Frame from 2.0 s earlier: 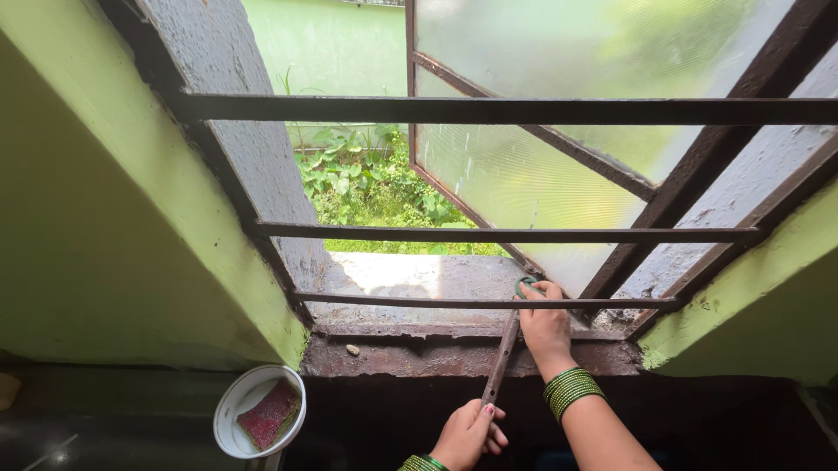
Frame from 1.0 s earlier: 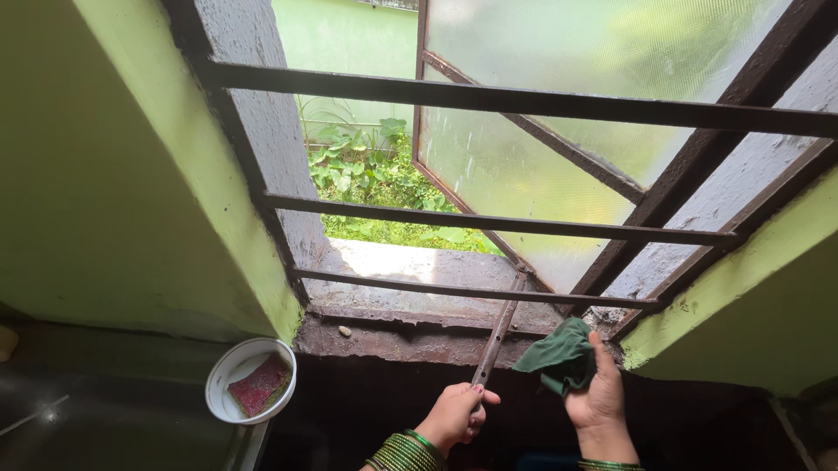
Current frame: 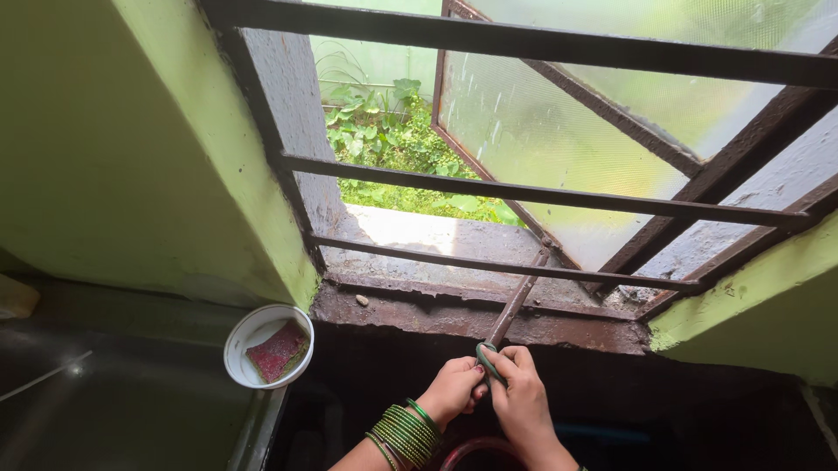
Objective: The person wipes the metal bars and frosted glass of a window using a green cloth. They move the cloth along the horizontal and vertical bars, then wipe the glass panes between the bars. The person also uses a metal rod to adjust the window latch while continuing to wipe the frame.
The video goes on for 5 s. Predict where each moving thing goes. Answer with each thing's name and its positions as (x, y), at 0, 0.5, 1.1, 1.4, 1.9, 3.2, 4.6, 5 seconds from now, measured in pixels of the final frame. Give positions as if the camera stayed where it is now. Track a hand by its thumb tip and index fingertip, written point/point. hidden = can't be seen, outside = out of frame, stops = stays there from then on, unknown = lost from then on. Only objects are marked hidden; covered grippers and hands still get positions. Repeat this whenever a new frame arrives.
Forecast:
green cloth: (488, 361) (527, 296) (481, 345) (506, 307) (522, 287) (602, 368) (630, 311) (671, 286)
brown metal window stay rod: (512, 309) (506, 311) (514, 301) (502, 314) (504, 313) (525, 318) (505, 333) (485, 328)
frosted glass window panel: (572, 86) (572, 86) (572, 86) (572, 86) (572, 86) (582, 85) (575, 78) (572, 38)
left hand: (481, 366)/(483, 379) (479, 366)/(491, 372) (479, 363)/(483, 375) (475, 364)/(488, 370) (474, 363)/(486, 366) (498, 380)/(507, 402) (457, 378)/(452, 399) (440, 376)/(436, 368)
right hand: (491, 373)/(483, 346) (533, 284)/(528, 271) (486, 356)/(477, 340) (513, 310)/(503, 299) (526, 290)/(521, 278) (605, 354)/(598, 339) (655, 301)/(649, 289) (693, 269)/(695, 244)

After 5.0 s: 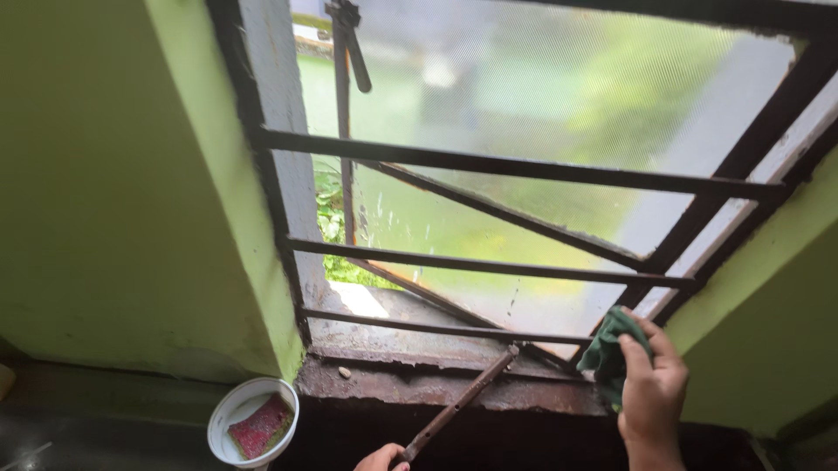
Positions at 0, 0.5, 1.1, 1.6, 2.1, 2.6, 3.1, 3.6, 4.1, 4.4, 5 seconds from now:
green cloth: (613, 353) (465, 242) (438, 259) (434, 260) (505, 246) (671, 110) (638, 94) (570, 95) (632, 100) (622, 103) (726, 110)
brown metal window stay rod: (457, 406) (476, 356) stops
frosted glass window panel: (517, 150) (509, 66) stops
left hand: (412, 460)/(408, 452) (420, 329)/(423, 327) (393, 102)/(391, 106) (444, 143)/(428, 134) (477, 156)/(432, 195) (471, 160)/(433, 196) (466, 160)/(432, 193) (457, 160)/(429, 195) (456, 154)/(430, 190) (460, 153)/(434, 192) (459, 148)/(442, 178)
right hand: (627, 337)/(626, 315) (460, 240)/(450, 221) (439, 251)/(427, 243) (437, 250)/(429, 246) (511, 242)/(510, 217) (668, 130)/(662, 114) (550, 104)/(558, 77) (581, 120)/(567, 89) (634, 131)/(631, 100) (629, 134)/(618, 104) (713, 139)/(712, 112)

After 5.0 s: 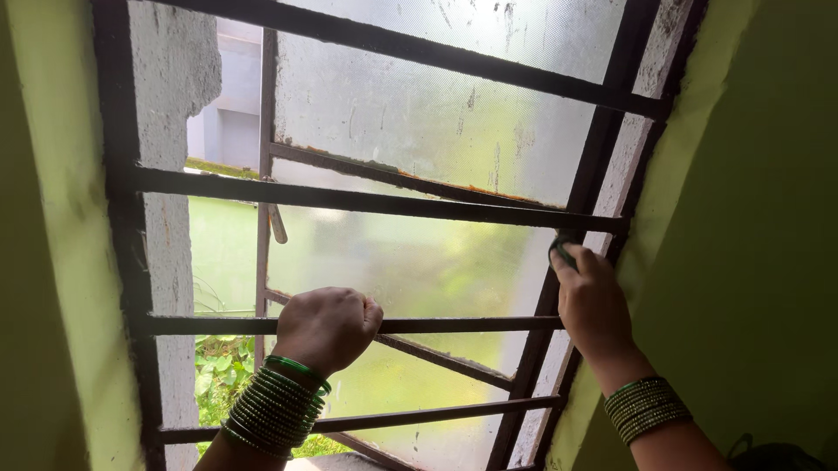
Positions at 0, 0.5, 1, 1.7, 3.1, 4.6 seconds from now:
green cloth: (562, 250) (562, 265) (556, 290) (549, 341) (546, 350) (411, 407)
right hand: (560, 270)/(554, 251) (567, 276)/(553, 254) (568, 302)/(557, 288) (542, 356)/(542, 327) (559, 360)/(543, 334) (409, 415)/(405, 407)

